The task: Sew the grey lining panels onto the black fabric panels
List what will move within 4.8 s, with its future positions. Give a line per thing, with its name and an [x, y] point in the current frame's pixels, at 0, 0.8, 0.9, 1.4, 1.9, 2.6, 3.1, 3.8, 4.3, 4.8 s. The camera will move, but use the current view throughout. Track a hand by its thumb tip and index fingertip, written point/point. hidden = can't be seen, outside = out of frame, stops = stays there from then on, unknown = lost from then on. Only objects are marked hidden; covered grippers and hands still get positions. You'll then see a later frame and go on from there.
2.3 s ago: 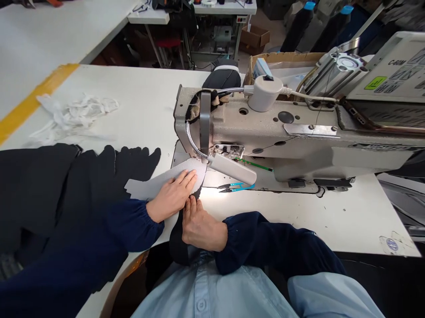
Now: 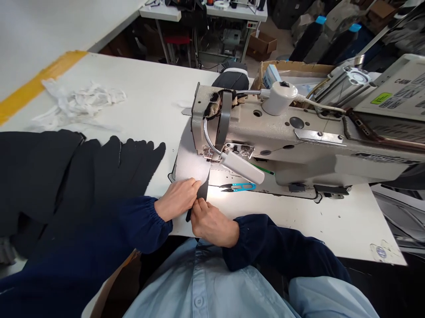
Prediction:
wide grey-backed fabric panel: [189, 163] [189, 156] [188, 155] [187, 144] [188, 134] [189, 125] [169, 140] [103, 188] [91, 205] [87, 211]
curved black fabric strip: [203, 189] [202, 190] [202, 190] [203, 180] [205, 172] [204, 164] [200, 174] [190, 201] [195, 221] [195, 224]
blue thread snips: [238, 187] [238, 187] [238, 187] [238, 187] [238, 187] [238, 187] [238, 187] [234, 190] [222, 196] [212, 227]
left hand: [189, 191]/[195, 190] [195, 185]/[198, 192] [194, 184]/[199, 191] [202, 175]/[203, 181] [204, 169]/[205, 172] [197, 160]/[203, 165] unknown
right hand: [196, 214]/[193, 211] [188, 214]/[189, 205] [189, 212]/[190, 202] [193, 200]/[191, 189] [191, 189]/[193, 181] [190, 184]/[192, 171] [201, 188]/[195, 179] [231, 189]/[229, 190] [218, 200]/[214, 189] [204, 219]/[196, 194]

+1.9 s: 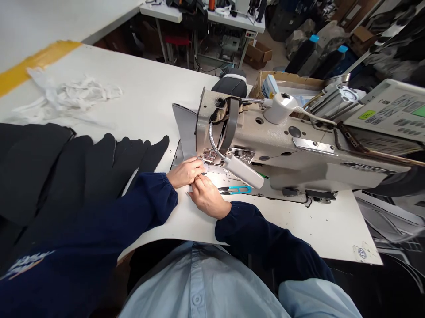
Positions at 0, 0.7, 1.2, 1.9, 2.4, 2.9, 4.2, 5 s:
wide grey-backed fabric panel: [187, 135] [189, 127] [169, 141] [101, 188] [91, 207] [85, 213] hidden [164, 209]
curved black fabric strip: [202, 174] [201, 166] [198, 176] [190, 203] [196, 224] [196, 227] hidden [161, 238]
blue thread snips: [234, 190] [234, 190] [234, 190] [231, 193] [220, 200] [210, 234] [264, 187] [264, 187]
left hand: [201, 171]/[202, 175] [195, 162]/[200, 167] unknown
right hand: [187, 191]/[190, 183] [187, 185]/[189, 173] [198, 190]/[193, 181] [228, 192]/[226, 193] [216, 202]/[211, 192] [205, 221]/[195, 197] [222, 208]/[211, 198] [195, 210]/[178, 214]

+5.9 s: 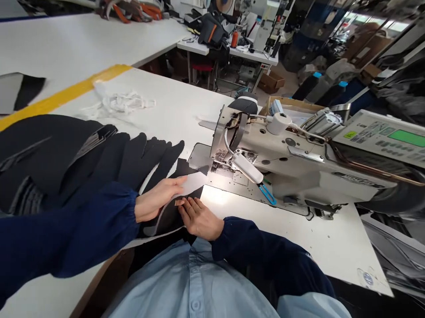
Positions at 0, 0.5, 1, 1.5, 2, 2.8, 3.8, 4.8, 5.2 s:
wide grey-backed fabric panel: [173, 215] [168, 214] [167, 215] [171, 211] [174, 207] [180, 189] [189, 166] [194, 157] [196, 149]
curved black fabric strip: [149, 238] [148, 236] [152, 239] [154, 238] [157, 234] [152, 238] hidden hidden hidden
narrow curved grey-backed panel: [178, 189] [182, 199] [185, 201] [189, 201] [192, 200] [195, 203] [200, 187] [206, 173] [208, 170]
left hand: [186, 188]/[191, 179] [196, 190]/[194, 191] [200, 176]/[204, 171] [206, 177]/[208, 174] [210, 177]/[213, 173] [184, 200]/[203, 198] [198, 182]/[207, 181] [189, 183]/[208, 178] [204, 173]/[208, 173]
right hand: [184, 217]/[177, 207] [185, 214]/[183, 210] [183, 218]/[184, 215] [189, 217]/[189, 215] [193, 215]/[193, 215] [190, 229]/[188, 228] [198, 204]/[196, 207] [200, 191]/[197, 189] [194, 191]/[192, 191]

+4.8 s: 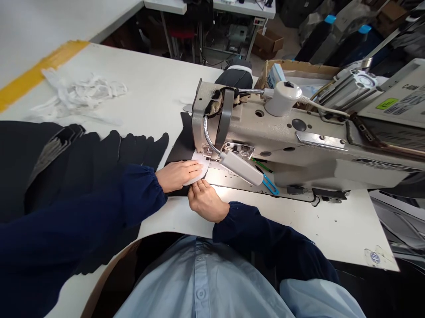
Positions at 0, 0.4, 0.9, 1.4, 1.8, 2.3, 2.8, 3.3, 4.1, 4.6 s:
wide grey-backed fabric panel: [181, 152] [181, 143] [181, 141] [175, 137] [174, 133] [175, 134] [176, 134] [174, 140] [165, 168] [153, 167]
narrow curved grey-backed panel: [198, 168] [200, 165] [201, 164] [185, 118] [181, 114] [178, 117] [179, 121] [181, 126] [182, 158] [175, 171]
left hand: [180, 182]/[201, 173] [195, 170]/[200, 169] [197, 173]/[195, 174] [204, 170]/[200, 171] [201, 164]/[200, 167] [201, 158]/[200, 160] unknown
right hand: [193, 191]/[190, 188] [185, 193]/[184, 191] [178, 198]/[185, 187] [190, 186]/[189, 182] [193, 180]/[192, 175] [196, 176]/[194, 166] [197, 177]/[194, 168] [202, 178]/[200, 183] [197, 191]/[186, 183] [197, 191]/[186, 180]

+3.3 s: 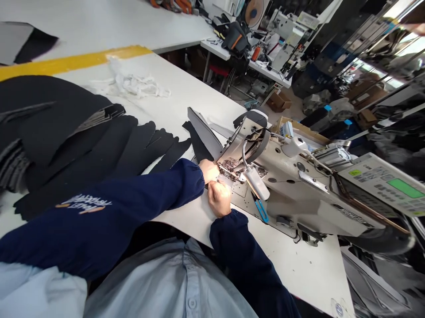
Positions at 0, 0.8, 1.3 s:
wide grey-backed fabric panel: [199, 146] [186, 165] [183, 160]
narrow curved grey-backed panel: [207, 137] [201, 162] [198, 170]
left hand: [212, 174]/[212, 175] [191, 191]/[197, 178] [190, 175]/[192, 172]
right hand: [211, 185]/[207, 189] [202, 194]/[195, 184] [204, 194]/[198, 181]

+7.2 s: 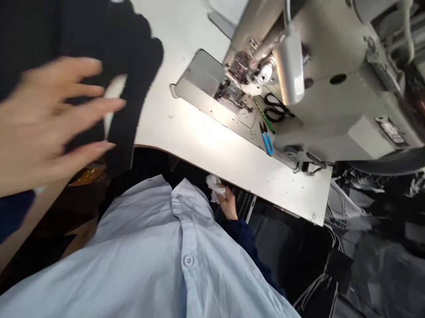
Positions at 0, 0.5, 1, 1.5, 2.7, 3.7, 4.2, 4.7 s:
curved black fabric strip: [131, 106] [131, 106] [131, 106] [124, 125] [158, 127] [157, 125] [150, 134] [149, 137]
wide grey-backed fabric panel: hidden hidden hidden hidden hidden outside [140, 47] [161, 54]

